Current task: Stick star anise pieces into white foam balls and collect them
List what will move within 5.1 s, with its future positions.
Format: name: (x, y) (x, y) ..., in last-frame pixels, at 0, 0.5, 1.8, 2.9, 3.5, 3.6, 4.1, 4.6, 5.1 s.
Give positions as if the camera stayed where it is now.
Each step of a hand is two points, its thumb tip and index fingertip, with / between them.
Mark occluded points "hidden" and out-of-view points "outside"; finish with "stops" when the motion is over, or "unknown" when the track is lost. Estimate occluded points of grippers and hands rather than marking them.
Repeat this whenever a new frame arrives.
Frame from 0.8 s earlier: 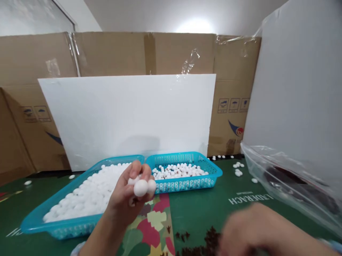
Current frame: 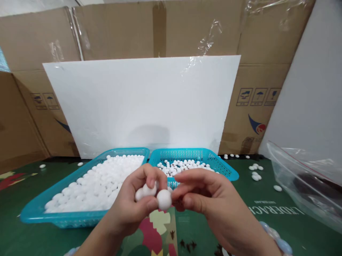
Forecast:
handful of white foam balls: (152, 193) (154, 194) (163, 197) (165, 205) (164, 208) (164, 209) (165, 213) (165, 215) (169, 215)
white foam ball: (164, 200) (164, 200) (171, 203) (174, 199) (173, 192) (173, 192) (176, 195) (177, 198) (182, 186)
left hand: (158, 201)/(150, 191) (160, 201)/(154, 192) (172, 198)/(164, 191) (172, 187)/(167, 190) (173, 178)/(171, 194) (173, 181)/(169, 201) (175, 183)/(171, 197) (176, 182)/(170, 200) (179, 184)/(177, 201)
right hand: (178, 210)/(182, 183) (174, 213)/(179, 183) (175, 204)/(181, 204) (183, 199)/(172, 201) (184, 193)/(168, 181) (182, 194)/(167, 181) (184, 197)/(168, 192) (188, 204)/(169, 196) (186, 193)/(181, 177)

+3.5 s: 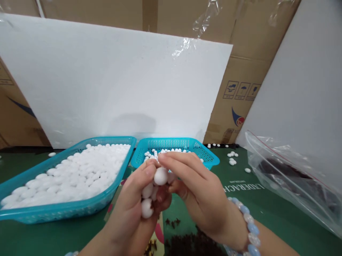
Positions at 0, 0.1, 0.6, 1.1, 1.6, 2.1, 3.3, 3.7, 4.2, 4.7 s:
handful of white foam balls: (151, 192) (150, 193) (151, 197) (152, 199) (155, 199) (158, 189) (142, 176) (147, 193) (147, 195) (149, 198)
white foam ball: (161, 176) (161, 175) (164, 178) (164, 181) (171, 168) (173, 162) (173, 161) (170, 169) (169, 171) (167, 172)
left hand: (160, 162)/(158, 177) (161, 164)/(156, 184) (163, 167)/(158, 181) (164, 166)/(158, 184) (167, 168)/(164, 184) (177, 177)/(160, 180) (156, 170)/(142, 166) (165, 180)/(155, 197) (164, 182)/(151, 185) (167, 182)/(153, 187)
right hand: (172, 176)/(156, 164) (170, 177)/(154, 165) (172, 180)/(155, 175) (176, 186)/(157, 179) (174, 175)/(170, 159) (178, 172)/(177, 155) (178, 167)/(176, 154) (180, 176)/(189, 173) (176, 178)/(186, 178) (170, 178)/(182, 179)

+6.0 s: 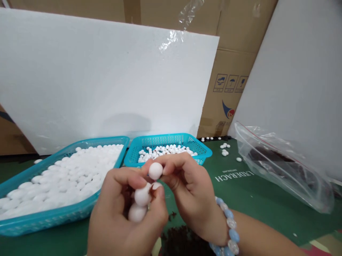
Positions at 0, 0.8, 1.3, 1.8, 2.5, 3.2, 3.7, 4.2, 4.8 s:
handful of white foam balls: (142, 200) (147, 208) (142, 206) (122, 185) (124, 177) (143, 180) stops
white foam ball: (156, 171) (158, 169) (160, 167) (158, 164) (159, 167) (155, 162) (151, 163) (154, 164) (155, 168)
left hand: (157, 183)/(144, 189) (161, 191)/(152, 198) (160, 187)/(146, 193) (144, 173)/(125, 175) (141, 174)/(129, 169) (159, 165)/(157, 157) (156, 167)/(155, 157) unknown
right hand: (163, 170)/(163, 179) (163, 168)/(165, 176) (160, 168)/(150, 166) (157, 172)/(155, 158) (166, 173)/(168, 164) (161, 163)/(165, 164) (162, 161)/(162, 172) (164, 162)/(166, 171) (164, 164)/(168, 172)

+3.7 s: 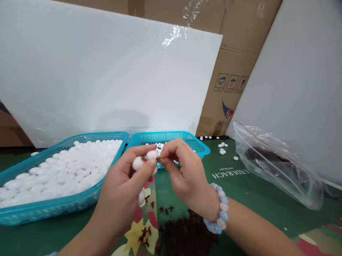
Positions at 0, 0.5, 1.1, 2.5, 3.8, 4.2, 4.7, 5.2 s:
handful of white foam balls: (141, 168) (142, 168) (143, 168) (135, 168) (122, 155) (130, 158) (132, 160) (132, 156)
white foam ball: hidden hidden hidden hidden (160, 154) (159, 153) (162, 147) (162, 153)
right hand: (162, 154)/(162, 164) (164, 155)/(166, 164) (164, 157)/(168, 164) (141, 175)/(143, 171) (157, 165)/(153, 156) (157, 158)/(153, 150) (163, 143)/(155, 141) (157, 152)/(153, 151)

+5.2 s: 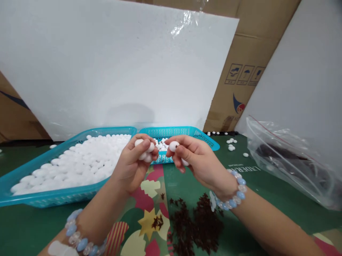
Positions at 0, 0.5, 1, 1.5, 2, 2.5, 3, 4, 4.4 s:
handful of white foam balls: (145, 149) (151, 153) (160, 158) (151, 155) (150, 163) (146, 159) (154, 158) (159, 156) (146, 155)
white foam ball: (174, 146) (176, 151) (173, 151) (174, 156) (174, 161) (169, 156) (176, 159) hidden hidden
left hand: (153, 140)/(149, 143) (157, 141)/(156, 146) (160, 146)/(167, 148) (175, 158)/(162, 146) (175, 165)/(158, 154) (168, 157)/(156, 151) (176, 164)/(163, 151) (173, 153)/(160, 146) (152, 142)/(148, 146)
right hand: (170, 146)/(166, 145) (172, 153)/(170, 150) (172, 159)/(174, 147) (174, 161)/(172, 156) (175, 165)/(168, 163) (171, 165)/(162, 156) (176, 164)/(180, 154) (169, 165)/(173, 175) (175, 164)/(153, 162)

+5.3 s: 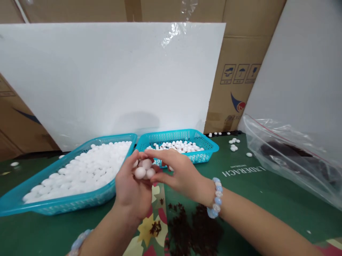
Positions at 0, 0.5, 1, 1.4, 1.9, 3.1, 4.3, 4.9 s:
left hand: (140, 152)/(144, 158) (132, 158)/(141, 162) (133, 158)/(143, 161) (132, 155)/(142, 162) (137, 156)/(145, 150) (133, 155)/(144, 153) (148, 153)/(143, 159) (140, 155)/(143, 159)
right hand: (148, 176)/(142, 156) (149, 174)/(140, 176) (151, 176)/(144, 179) (151, 173)/(144, 172) (151, 173)/(141, 175) (146, 177)/(141, 179) (152, 174)/(148, 174) (147, 178)/(147, 170)

